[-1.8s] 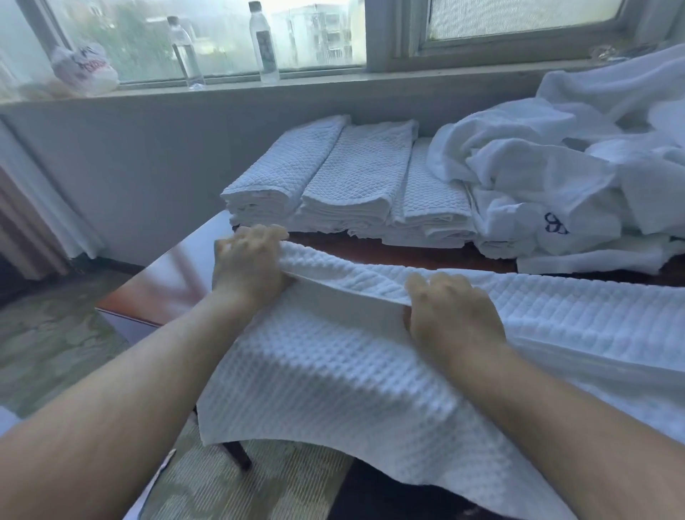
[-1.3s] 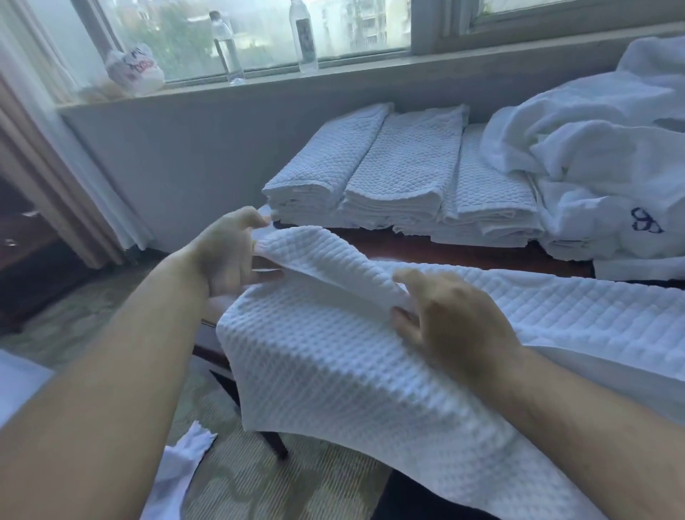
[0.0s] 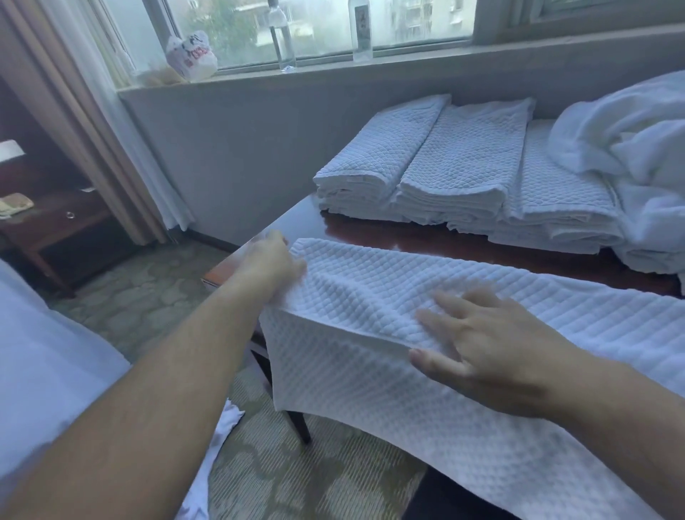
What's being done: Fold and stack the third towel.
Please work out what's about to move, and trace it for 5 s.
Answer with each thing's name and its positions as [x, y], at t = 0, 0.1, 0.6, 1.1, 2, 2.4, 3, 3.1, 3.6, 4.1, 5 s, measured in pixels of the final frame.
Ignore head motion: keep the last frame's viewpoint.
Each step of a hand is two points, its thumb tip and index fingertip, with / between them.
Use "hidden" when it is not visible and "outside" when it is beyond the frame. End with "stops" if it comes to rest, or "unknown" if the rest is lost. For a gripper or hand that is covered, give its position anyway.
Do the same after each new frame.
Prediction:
white quilted towel: [599, 354] [602, 353] [614, 401] [525, 360] [605, 380] [606, 383] [677, 398] [646, 381] [653, 384] [612, 364] [642, 338]
left hand: [301, 258]/[288, 250] [318, 254]/[308, 232] [431, 294]/[417, 259] outside outside outside outside outside outside outside [355, 282]/[354, 311]
right hand: [419, 343]/[416, 321] [424, 343]/[417, 311] [573, 337]/[563, 298] outside unknown

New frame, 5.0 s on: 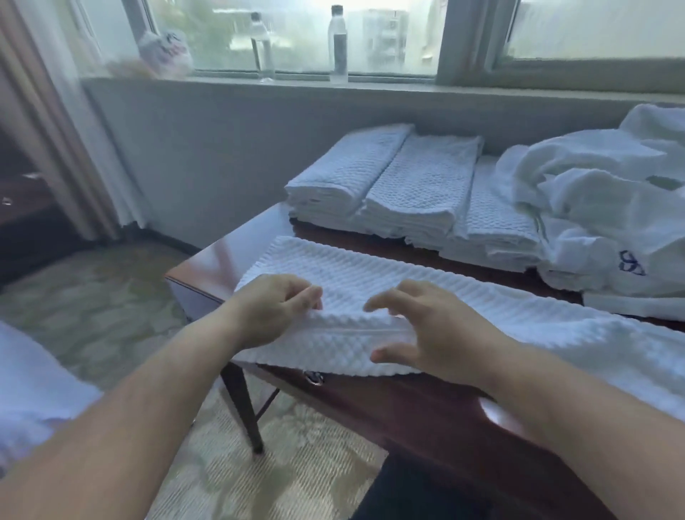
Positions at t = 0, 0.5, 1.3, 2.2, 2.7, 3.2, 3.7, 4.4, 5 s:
white quilted towel: [546, 338] [473, 342] [451, 331] [484, 342] [509, 348] [469, 334] [490, 338] [498, 340] [509, 344]
left hand: [318, 285]/[316, 311] [284, 252]/[284, 287] [285, 259]/[269, 249] [366, 287]/[358, 256] [499, 316]/[479, 272] [661, 365]/[652, 312] outside outside outside
right hand: [365, 355]/[363, 307] [372, 277]/[385, 273] [380, 257]/[393, 265] [431, 267]/[452, 282] [568, 305]/[600, 308] outside outside outside outside

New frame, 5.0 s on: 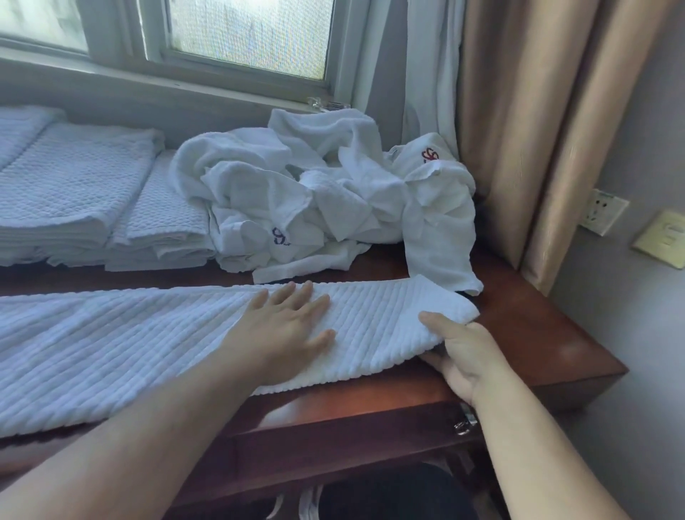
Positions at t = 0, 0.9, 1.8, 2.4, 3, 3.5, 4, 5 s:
white quilted towel: [182, 343] [66, 328] outside outside outside [19, 357] [28, 359] [160, 280]
left hand: [330, 326]/[329, 291] outside outside outside outside outside outside [128, 272]/[134, 273]
right hand: [415, 316]/[415, 305] [118, 327]/[115, 317] outside outside [45, 308]/[30, 306] [186, 271]/[158, 304] [106, 293]/[111, 308] [220, 208]/[216, 202]

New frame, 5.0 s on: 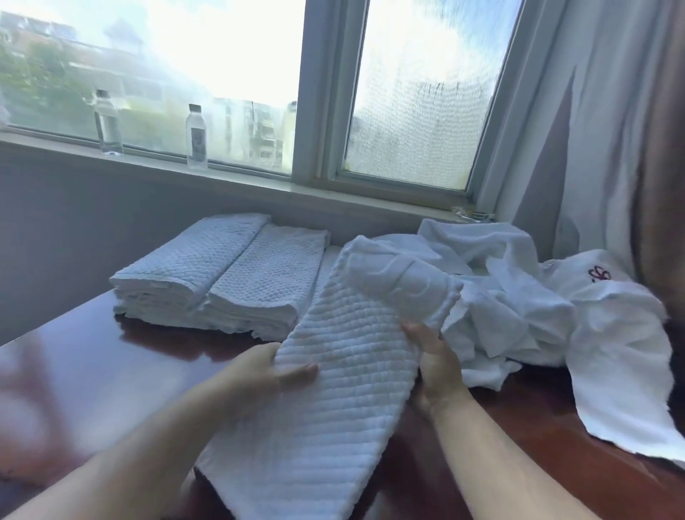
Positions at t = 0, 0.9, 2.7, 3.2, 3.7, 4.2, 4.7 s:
white quilted towel: [340, 375] [341, 294] hidden hidden [353, 283] stops
left hand: [323, 366]/[321, 364] [325, 255]/[323, 263] unknown
right hand: [398, 319]/[388, 309] [367, 237]/[356, 246] unknown

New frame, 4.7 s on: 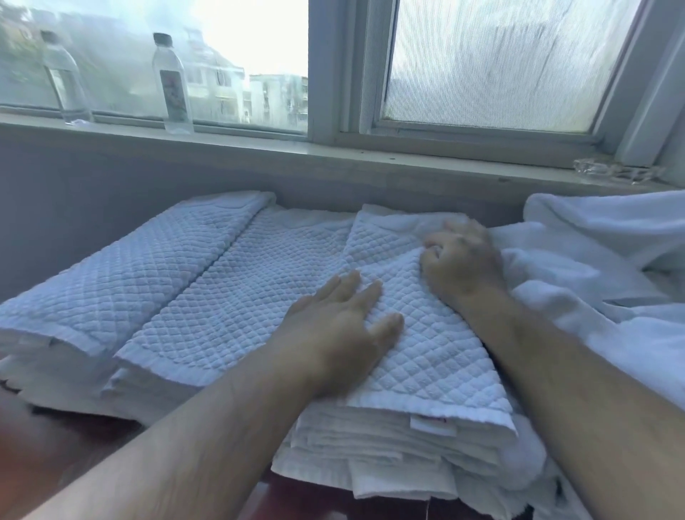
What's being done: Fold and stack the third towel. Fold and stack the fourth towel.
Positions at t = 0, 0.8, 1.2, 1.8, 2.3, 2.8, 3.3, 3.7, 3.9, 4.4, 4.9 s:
white quilted towel: [415, 311] [399, 300] stops
white terry towel with blue logo: [615, 227] [615, 227] [615, 227] [615, 227] [615, 227] [639, 240] [631, 319] [626, 346] [630, 353] [672, 375] [667, 433]
left hand: [398, 313]/[380, 274] [428, 411]/[403, 351] outside outside outside outside outside outside outside outside outside
right hand: [430, 245]/[421, 241] [513, 385]/[517, 423] outside outside outside outside outside outside outside outside outside

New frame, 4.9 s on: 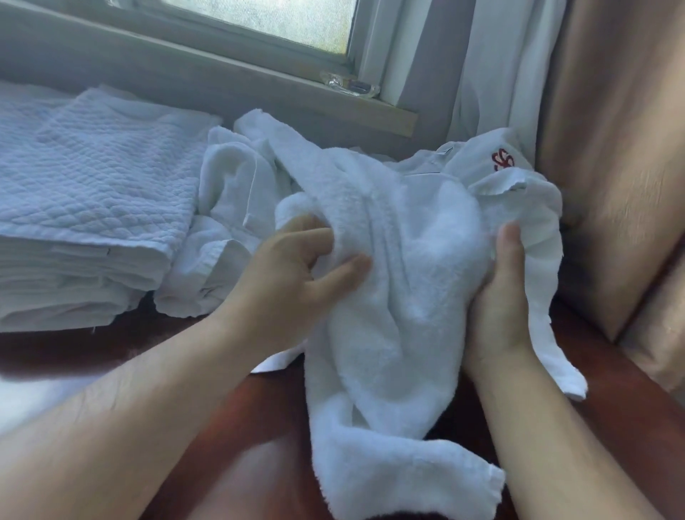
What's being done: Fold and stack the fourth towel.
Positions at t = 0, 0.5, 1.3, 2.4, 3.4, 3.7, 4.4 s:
white terry towel with blue logo: [391, 289] [362, 320] [371, 350] [349, 352] outside outside outside
left hand: [365, 258]/[349, 277] [338, 206]/[333, 220] [312, 202]/[364, 237] [330, 266]/[336, 257] outside/[12, 503] outside/[65, 461] outside
right hand: [499, 217]/[433, 226] [401, 271]/[386, 277] [423, 248]/[404, 253] [368, 288]/[357, 293] outside outside outside

